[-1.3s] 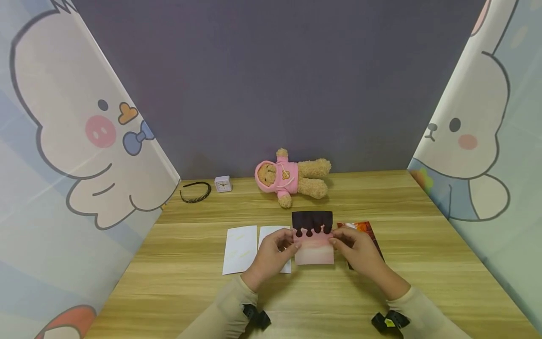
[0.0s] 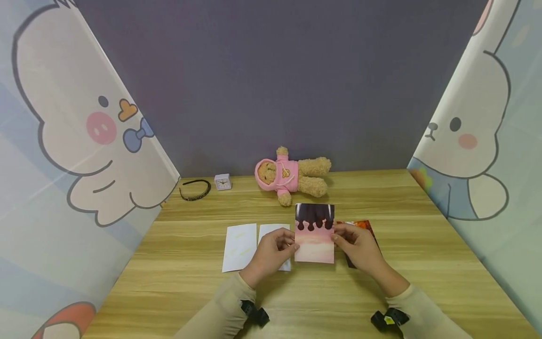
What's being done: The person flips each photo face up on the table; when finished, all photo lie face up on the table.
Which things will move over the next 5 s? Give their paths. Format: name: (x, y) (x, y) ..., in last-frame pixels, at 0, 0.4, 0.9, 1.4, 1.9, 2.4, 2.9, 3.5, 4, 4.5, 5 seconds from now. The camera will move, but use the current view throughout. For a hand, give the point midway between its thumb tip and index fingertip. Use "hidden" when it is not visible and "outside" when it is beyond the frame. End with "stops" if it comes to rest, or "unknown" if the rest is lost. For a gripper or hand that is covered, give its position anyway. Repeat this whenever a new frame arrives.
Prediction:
pink sky photo with silhouettes: (315, 233) (313, 233) (313, 239) (313, 245) (315, 249) (314, 243) (315, 232) (314, 235) (312, 237) stops

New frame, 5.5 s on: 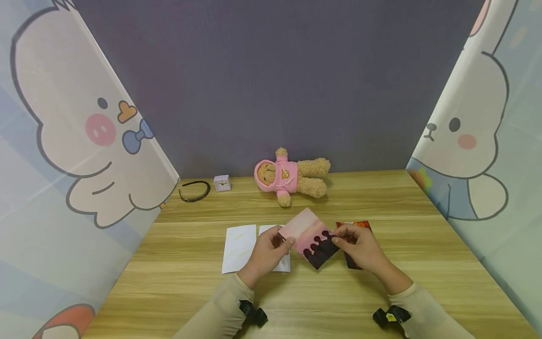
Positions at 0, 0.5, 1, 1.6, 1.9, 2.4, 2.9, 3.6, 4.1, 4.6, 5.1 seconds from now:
pink sky photo with silhouettes: (311, 238) (311, 230) (315, 224) (315, 224) (314, 224) (314, 226) (314, 231) (314, 238) (315, 241) stops
left hand: (294, 243) (296, 244) (298, 244) (298, 244) (297, 241) (297, 238) (299, 244) (299, 251) (300, 255) (299, 258) (301, 260)
right hand: (336, 242) (336, 241) (335, 243) (334, 244) (333, 243) (332, 234) (331, 238) (331, 247) (332, 252) (332, 256) (332, 257)

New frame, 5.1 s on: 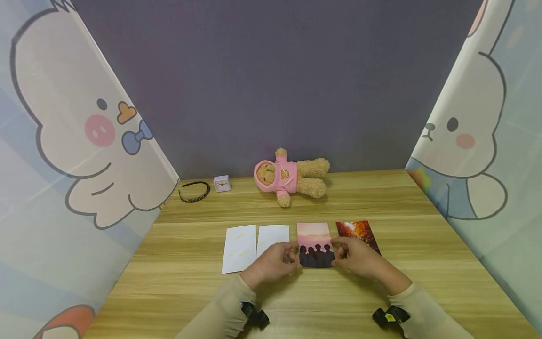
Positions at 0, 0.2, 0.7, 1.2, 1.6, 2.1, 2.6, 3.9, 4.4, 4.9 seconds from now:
left hand: (301, 260) (301, 260) (302, 261) (300, 256) (288, 249) (269, 251) (260, 255) (261, 264) (263, 266) (266, 268)
right hand: (332, 257) (333, 257) (333, 259) (332, 254) (325, 250) (307, 249) (286, 253) (275, 264) stops

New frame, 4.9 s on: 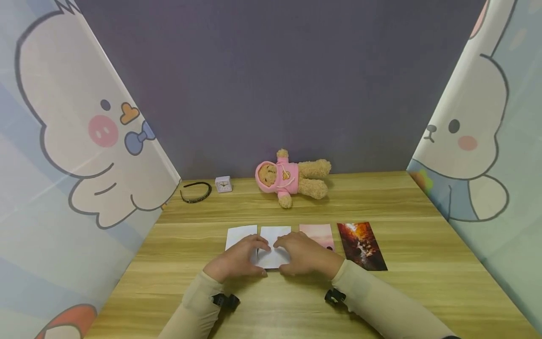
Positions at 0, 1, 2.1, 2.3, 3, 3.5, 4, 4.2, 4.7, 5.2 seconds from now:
blue sunset photo with white back: (274, 248) (274, 247) (276, 245) (276, 245) (276, 242) (276, 239) (276, 236) stops
left hand: (267, 269) (266, 268) (262, 266) (261, 267) (259, 260) (260, 252) (259, 245) (258, 242) stops
right hand: (276, 263) (278, 262) (280, 262) (281, 263) (283, 262) (282, 258) (283, 252) (286, 249) (288, 240) (285, 234)

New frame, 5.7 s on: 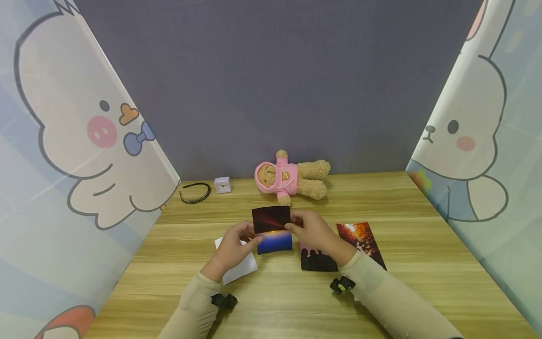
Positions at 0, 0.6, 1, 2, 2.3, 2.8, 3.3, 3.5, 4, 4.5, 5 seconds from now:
blue sunset photo with white back: (273, 230) (273, 223) (273, 222) (276, 225) (276, 234) (275, 244) (278, 241) (276, 236) (273, 228) (271, 224) (271, 222)
right hand: (288, 231) (289, 224) (290, 223) (289, 214) (290, 213) (282, 230) (286, 232) stops

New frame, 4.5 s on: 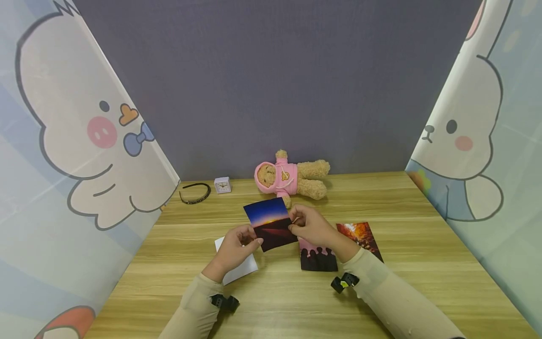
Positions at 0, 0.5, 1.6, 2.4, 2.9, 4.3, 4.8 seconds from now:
blue sunset photo with white back: (271, 224) (271, 221) (270, 217) (273, 220) (273, 225) (275, 241) (276, 244)
left hand: (257, 246) (255, 243) (252, 231) (254, 228) (254, 230) (259, 249) (259, 253)
right hand: (290, 228) (289, 229) (285, 227) (286, 219) (286, 225) (288, 244) (289, 248)

